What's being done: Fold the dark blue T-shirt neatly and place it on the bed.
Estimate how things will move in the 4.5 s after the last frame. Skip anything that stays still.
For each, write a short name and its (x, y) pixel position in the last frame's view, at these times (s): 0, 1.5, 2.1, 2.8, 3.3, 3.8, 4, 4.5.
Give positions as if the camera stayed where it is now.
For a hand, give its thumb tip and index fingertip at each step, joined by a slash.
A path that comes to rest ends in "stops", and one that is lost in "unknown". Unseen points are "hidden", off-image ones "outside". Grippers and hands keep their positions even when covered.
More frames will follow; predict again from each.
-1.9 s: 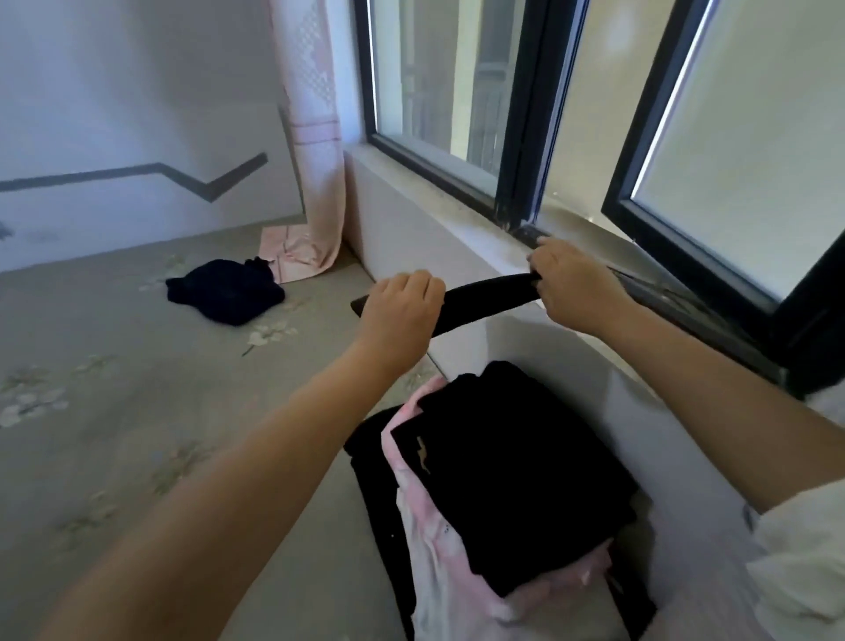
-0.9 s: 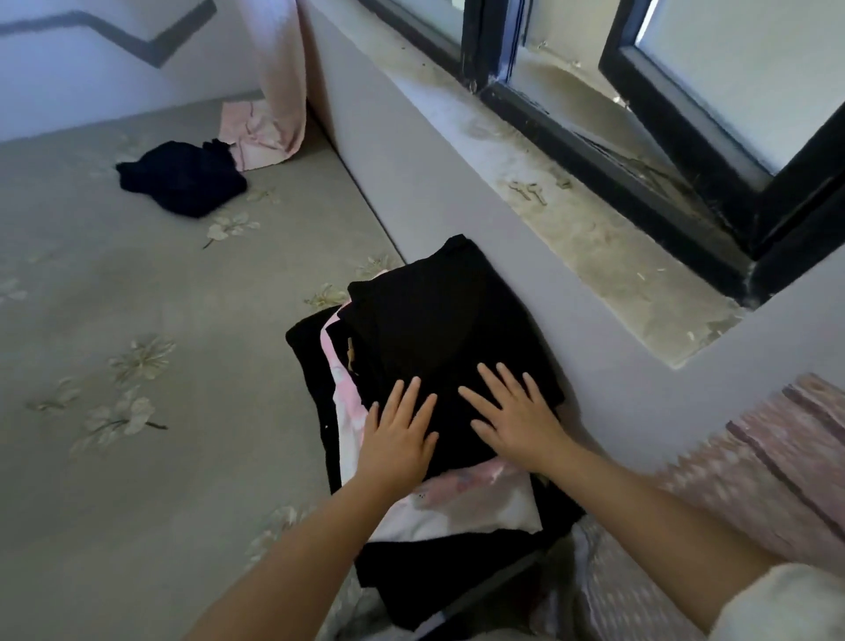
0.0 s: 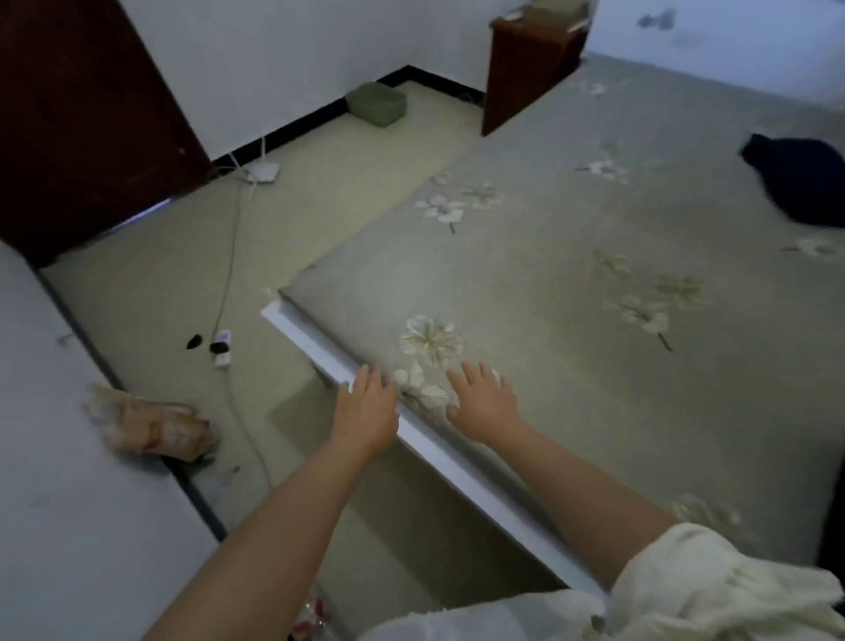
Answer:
dark blue long-sleeve shirt: (803, 178) (803, 178) (803, 178) (803, 178) (803, 178) (803, 178) (803, 178) (739, 161)
left hand: (397, 403)/(392, 371) (210, 126)/(214, 123) (333, 64)/(342, 62) (506, 35)/(516, 36) (649, 48)/(659, 52) (683, 133)/(697, 133) stops
right hand: (447, 401)/(449, 366) (245, 136)/(257, 134) (350, 71)/(361, 73) (525, 55)/(537, 64) (641, 70)/(650, 81) (707, 139)/(721, 147) (732, 154)/(749, 157) (670, 148)/(669, 151)

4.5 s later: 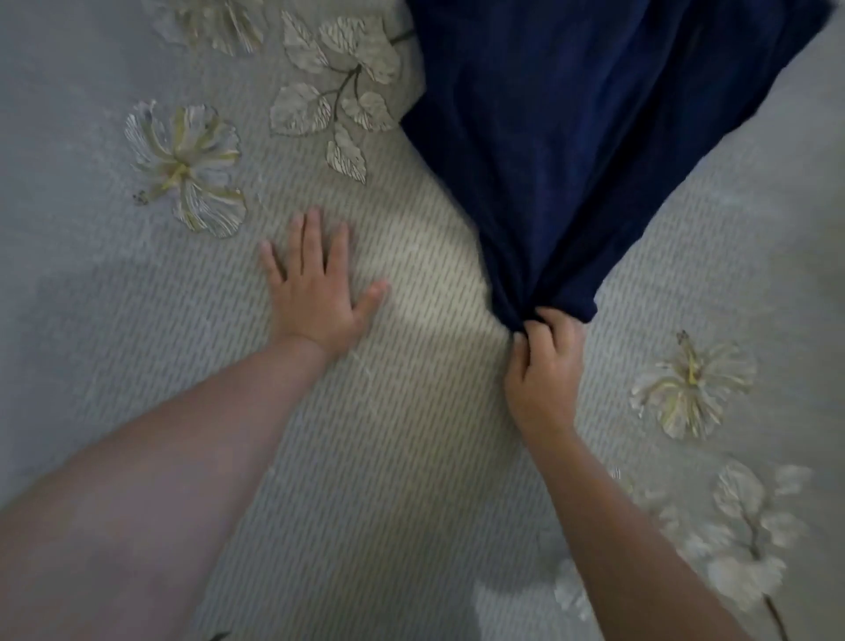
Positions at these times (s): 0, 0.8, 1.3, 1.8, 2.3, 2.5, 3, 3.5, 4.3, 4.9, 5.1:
dark blue long-sleeve shirt: (581, 112) (582, 384) (589, 615) outside outside (484, 640) outside outside outside hidden hidden
left hand: (381, 277)/(335, 218) outside/(442, 590) outside outside outside outside outside outside outside unknown
right hand: (523, 335)/(521, 334) outside outside outside outside outside outside outside outside unknown

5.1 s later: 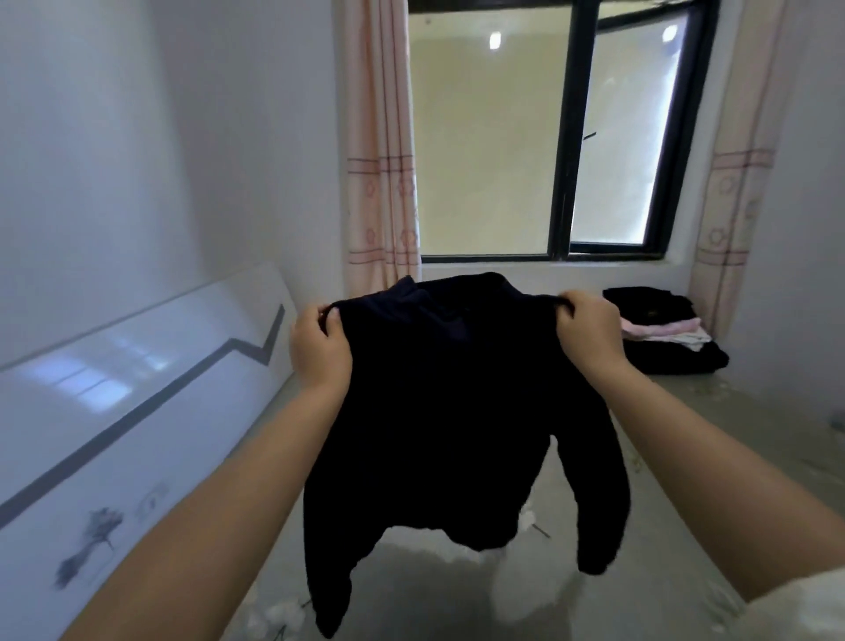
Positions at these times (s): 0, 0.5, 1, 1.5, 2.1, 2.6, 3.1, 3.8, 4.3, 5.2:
dark blue long-sleeve shirt: (446, 410) (439, 495) (400, 531) (407, 536) (413, 559) (416, 552) (385, 535) (417, 550) (422, 569) (409, 557)
left hand: (327, 308)/(328, 313) (306, 328)/(306, 329) (328, 424)/(325, 427) (354, 452)/(351, 454) (358, 493)/(349, 485) (328, 630)/(304, 609) (239, 608)/(245, 613) (428, 470)/(435, 480) (366, 508)/(366, 500) (321, 499)/(321, 490)
right hand: (564, 305)/(554, 301) (563, 334)/(558, 337) (474, 421)/(474, 427) (457, 442)/(458, 448) (442, 475)/(445, 462) (372, 590)/(372, 574) (365, 572)/(367, 557) (490, 518)/(493, 522) (479, 537)/(489, 541) (456, 514)/(453, 520)

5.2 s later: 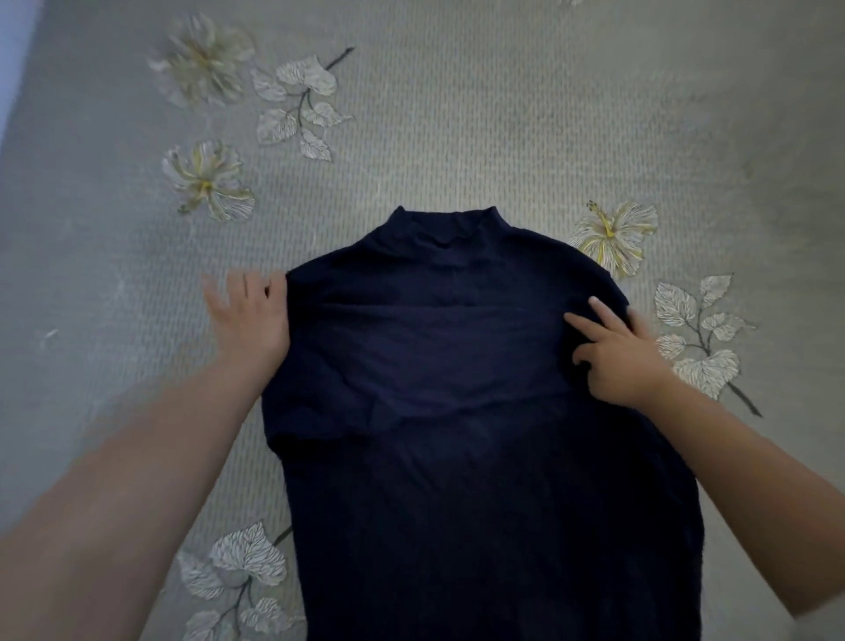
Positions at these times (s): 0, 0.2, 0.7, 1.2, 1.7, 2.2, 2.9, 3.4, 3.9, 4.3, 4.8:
dark blue long-sleeve shirt: (475, 443) (472, 452) (472, 452) (484, 457) (512, 537) (452, 467) (444, 438) (454, 426) (454, 432) (453, 452) (453, 435)
left hand: (269, 315)/(265, 288) (380, 396)/(359, 352) (466, 484)/(451, 420) (522, 585)/(503, 517) (405, 452)/(371, 408) (269, 423)/(230, 403) (254, 412)/(246, 376) (246, 348)/(250, 354) (316, 416)/(312, 395) (304, 439)/(303, 442) outside/(288, 637)
right hand: (583, 365)/(566, 363) (563, 352)/(571, 321) (679, 558)/(703, 536) outside (708, 353)/(738, 354) (542, 441)/(544, 393) (601, 344)/(597, 320) (588, 278)/(594, 289) (592, 391)/(596, 384) (631, 436)/(605, 404) (628, 620)/(644, 574)

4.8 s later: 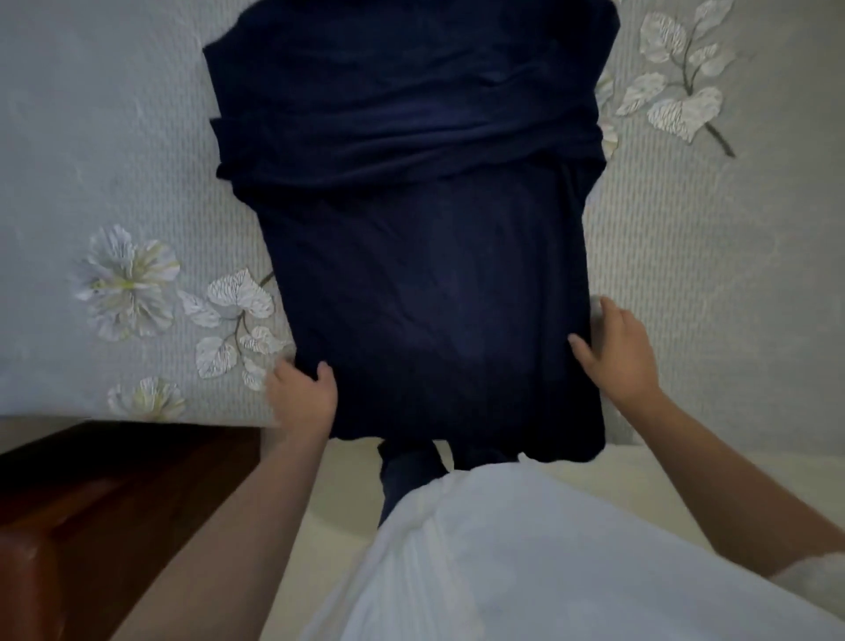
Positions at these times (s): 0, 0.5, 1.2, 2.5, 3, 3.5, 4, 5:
dark blue long-sleeve shirt: (422, 198) (420, 249) (396, 275) (375, 153) (291, 150) (295, 151) (291, 151) (399, 183)
left hand: (320, 365)/(282, 358) (299, 491)/(300, 478) (152, 372)/(139, 340) (290, 179)/(260, 149) (164, 264)/(151, 247) (314, 303)/(268, 206) (282, 265)/(291, 218) (337, 245)/(363, 219)
right hand: (572, 337)/(593, 308) (596, 482)/(595, 469) (670, 323)/(670, 337) (456, 88)/(482, 45) (256, 199)/(242, 151) (343, 292)/(326, 212) (375, 256)/(356, 217) (394, 268)/(410, 224)

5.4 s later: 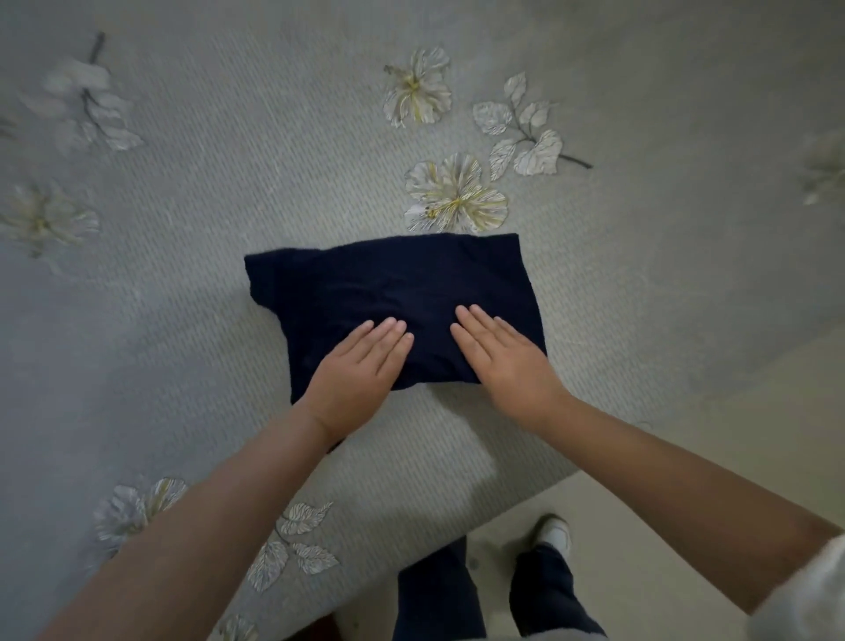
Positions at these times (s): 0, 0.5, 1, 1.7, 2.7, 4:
dark blue long-sleeve shirt: (409, 304) outside outside outside outside outside
left hand: (393, 339)/(397, 339) outside outside outside outside outside
right hand: (494, 370)/(466, 327) outside outside outside outside outside

